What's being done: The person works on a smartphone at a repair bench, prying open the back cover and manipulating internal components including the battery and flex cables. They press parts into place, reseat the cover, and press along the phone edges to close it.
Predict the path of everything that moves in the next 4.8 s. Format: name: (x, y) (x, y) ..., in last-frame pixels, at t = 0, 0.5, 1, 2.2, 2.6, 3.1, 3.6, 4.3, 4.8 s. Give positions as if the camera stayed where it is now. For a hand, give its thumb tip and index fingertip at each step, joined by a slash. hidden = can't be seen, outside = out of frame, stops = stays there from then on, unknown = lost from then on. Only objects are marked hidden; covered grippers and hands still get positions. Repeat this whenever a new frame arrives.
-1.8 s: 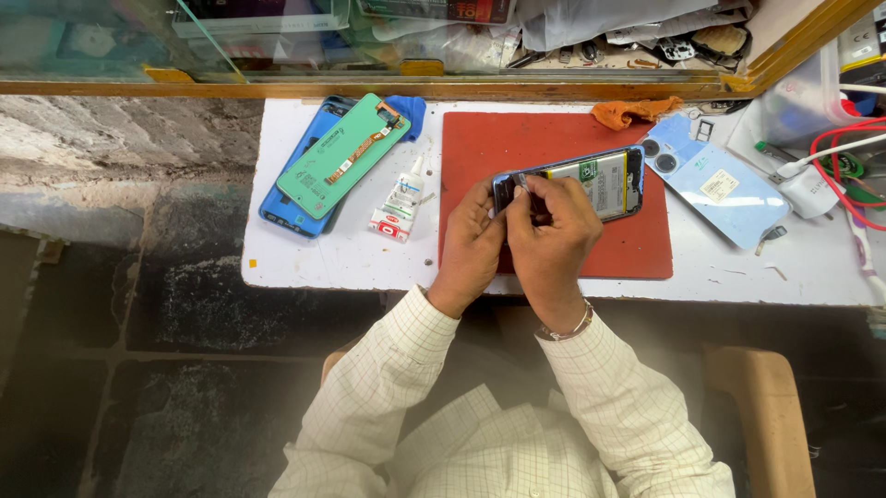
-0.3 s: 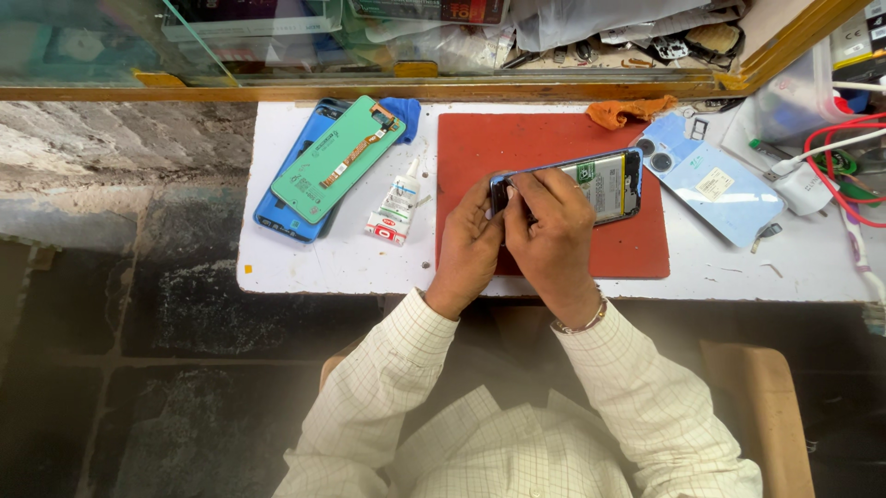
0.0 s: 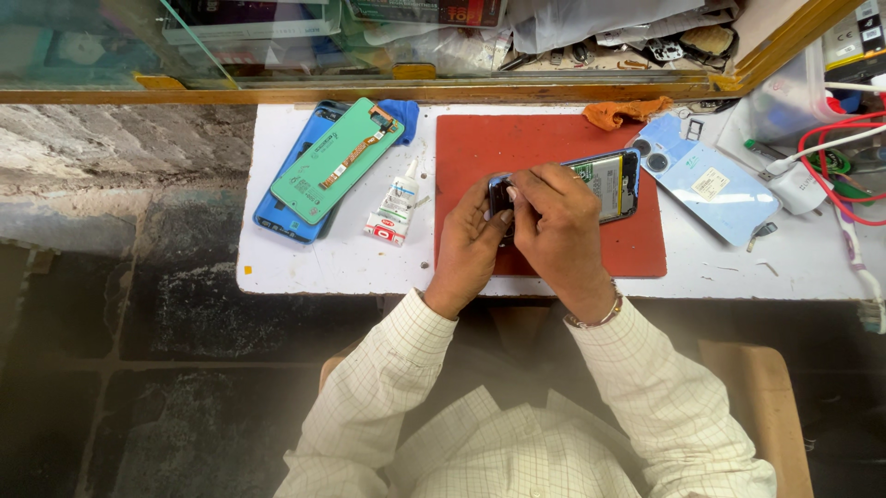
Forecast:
right hand: (516, 188)/(516, 179) (514, 186)/(513, 177) (510, 184)/(504, 171) (515, 188)/(513, 167) (514, 186)/(513, 165) (516, 191)/(508, 175) (506, 193)/(510, 179) (499, 200)/(494, 187) (513, 187)/(510, 178)

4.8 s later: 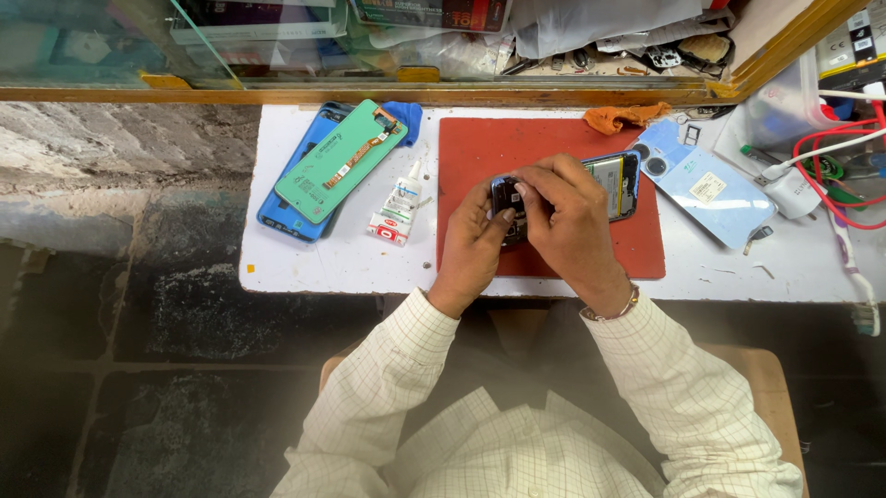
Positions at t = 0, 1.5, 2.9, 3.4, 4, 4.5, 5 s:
left hand: (511, 214)/(515, 180) (513, 215)/(515, 179) (498, 177)/(497, 166) (493, 171)/(489, 159) (489, 180)/(479, 164) (488, 170)/(484, 182) (483, 165)/(477, 175)
right hand: (523, 182)/(520, 173) (513, 185)/(502, 173) (570, 163)/(578, 158) (562, 161)/(571, 156) (556, 160)/(567, 157) (554, 163)/(564, 162) (560, 159)/(570, 158)

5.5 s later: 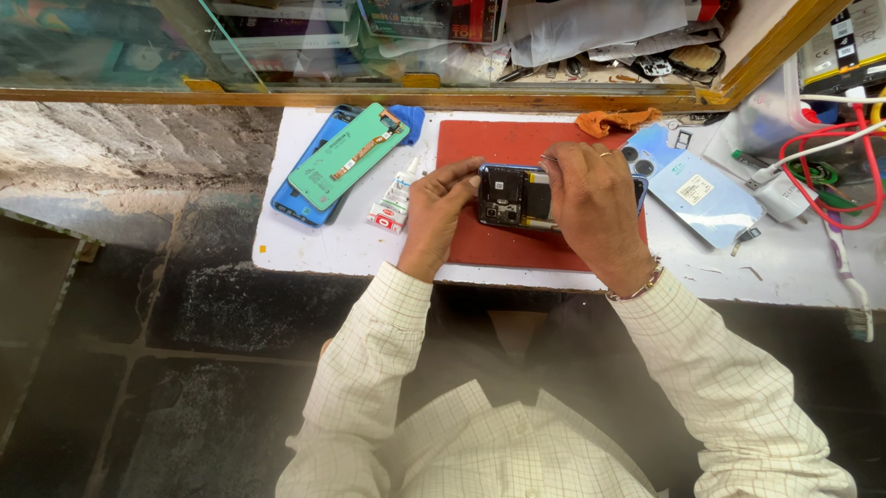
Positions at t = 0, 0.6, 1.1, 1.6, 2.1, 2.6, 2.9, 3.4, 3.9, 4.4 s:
opened blue smartphone with exposed battery: (561, 199) (558, 201) (552, 200) (549, 202) (542, 204) stops
left hand: (475, 180)/(482, 162) (478, 180)/(481, 163) (472, 175)/(473, 160) (479, 189)/(478, 166) (493, 210)/(496, 190) (494, 215)/(499, 187) stops
right hand: (545, 161)/(553, 158) (546, 165)/(553, 161) (541, 165)/(545, 162) (540, 165)/(547, 162) (503, 188)/(501, 175) (484, 190)/(488, 175) (492, 193)/(491, 179) (502, 200)/(489, 185) (501, 193)/(491, 184) (496, 194)/(493, 184)

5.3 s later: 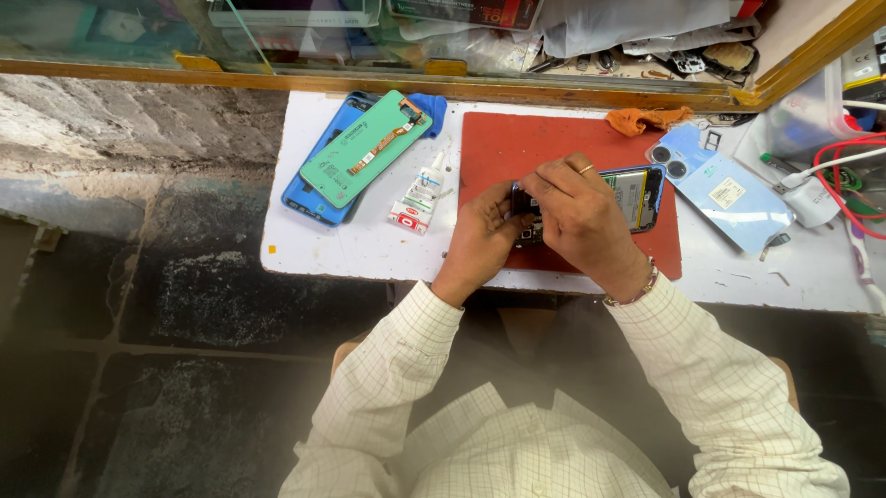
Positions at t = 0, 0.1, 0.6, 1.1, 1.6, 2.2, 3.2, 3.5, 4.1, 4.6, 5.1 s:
left hand: (525, 221)/(532, 189) (526, 220)/(533, 189) (528, 218)/(533, 192) (528, 220)/(534, 190) (529, 218)/(534, 187) (530, 218)/(535, 184) (532, 217)/(536, 188) (532, 217)/(537, 188) (532, 219)/(536, 189) (532, 212)/(535, 181) (523, 186)/(516, 177)
right hand: (548, 196)/(527, 181) (547, 196)/(527, 182) (536, 190)/(532, 181) (548, 195)/(530, 181) (541, 190)/(530, 175) (536, 185)/(530, 169) (537, 186)/(536, 173) (534, 186)/(531, 171) (534, 192)/(530, 182) (588, 173)/(599, 163) (588, 184)/(604, 178)

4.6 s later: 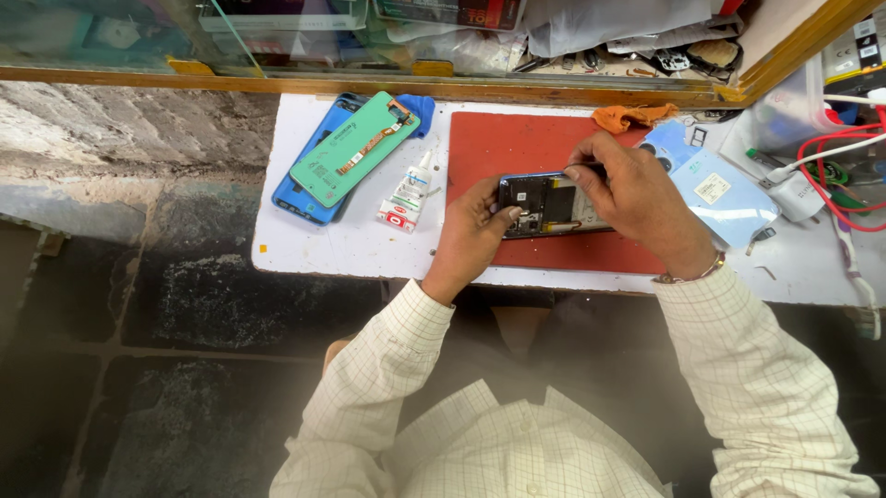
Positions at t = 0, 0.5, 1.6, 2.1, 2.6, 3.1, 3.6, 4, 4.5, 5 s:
opened blue smartphone with exposed battery: (572, 202) (577, 205) (573, 202) (573, 201) (574, 202) (574, 201) (576, 199) (574, 196) (572, 182) (575, 180)
small metal pry blade: hidden (563, 184) (554, 176) (555, 175) (555, 177) (556, 177) (558, 174) (558, 170) (563, 152) (570, 132)
left hand: (517, 210)/(519, 180) (505, 184)/(499, 175) (499, 174)/(491, 187) (500, 178)/(491, 190) (496, 184)/(489, 189) (491, 188)/(489, 186) (481, 195)/(482, 195) (449, 204)/(461, 209) (464, 182)/(481, 170) (504, 105)/(573, 91)
right hand: (570, 171)/(580, 161) (569, 181)/(584, 175) (561, 173)/(578, 169) (561, 172)/(579, 169) (561, 175)/(579, 171) (562, 173)/(578, 171) (566, 170)/(579, 167) (564, 165)/(582, 163) (596, 148)/(604, 149) (617, 137)/(621, 127)

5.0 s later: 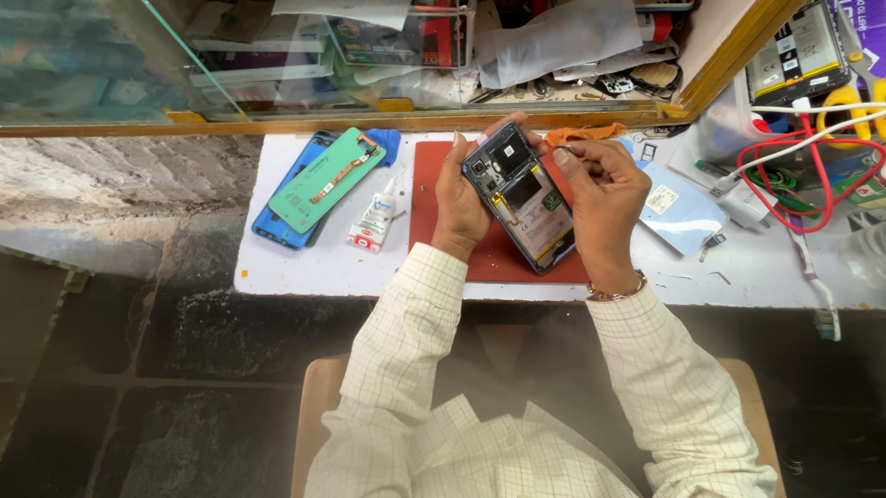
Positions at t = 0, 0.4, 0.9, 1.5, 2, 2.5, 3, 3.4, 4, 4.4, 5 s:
left hand: (454, 133)/(517, 116) (461, 146)/(508, 123) (467, 156)/(512, 128) (465, 159)/(511, 129) (465, 164)/(509, 132) stops
right hand: (560, 155)/(563, 146) (523, 146)/(524, 132) (515, 147)/(517, 138) (501, 156)/(502, 145) (500, 154)/(503, 140) (500, 160)/(503, 149) (512, 157)/(513, 159) (512, 148)/(517, 139) (509, 156)/(511, 155) (519, 149)/(522, 141) (510, 146)/(515, 142)

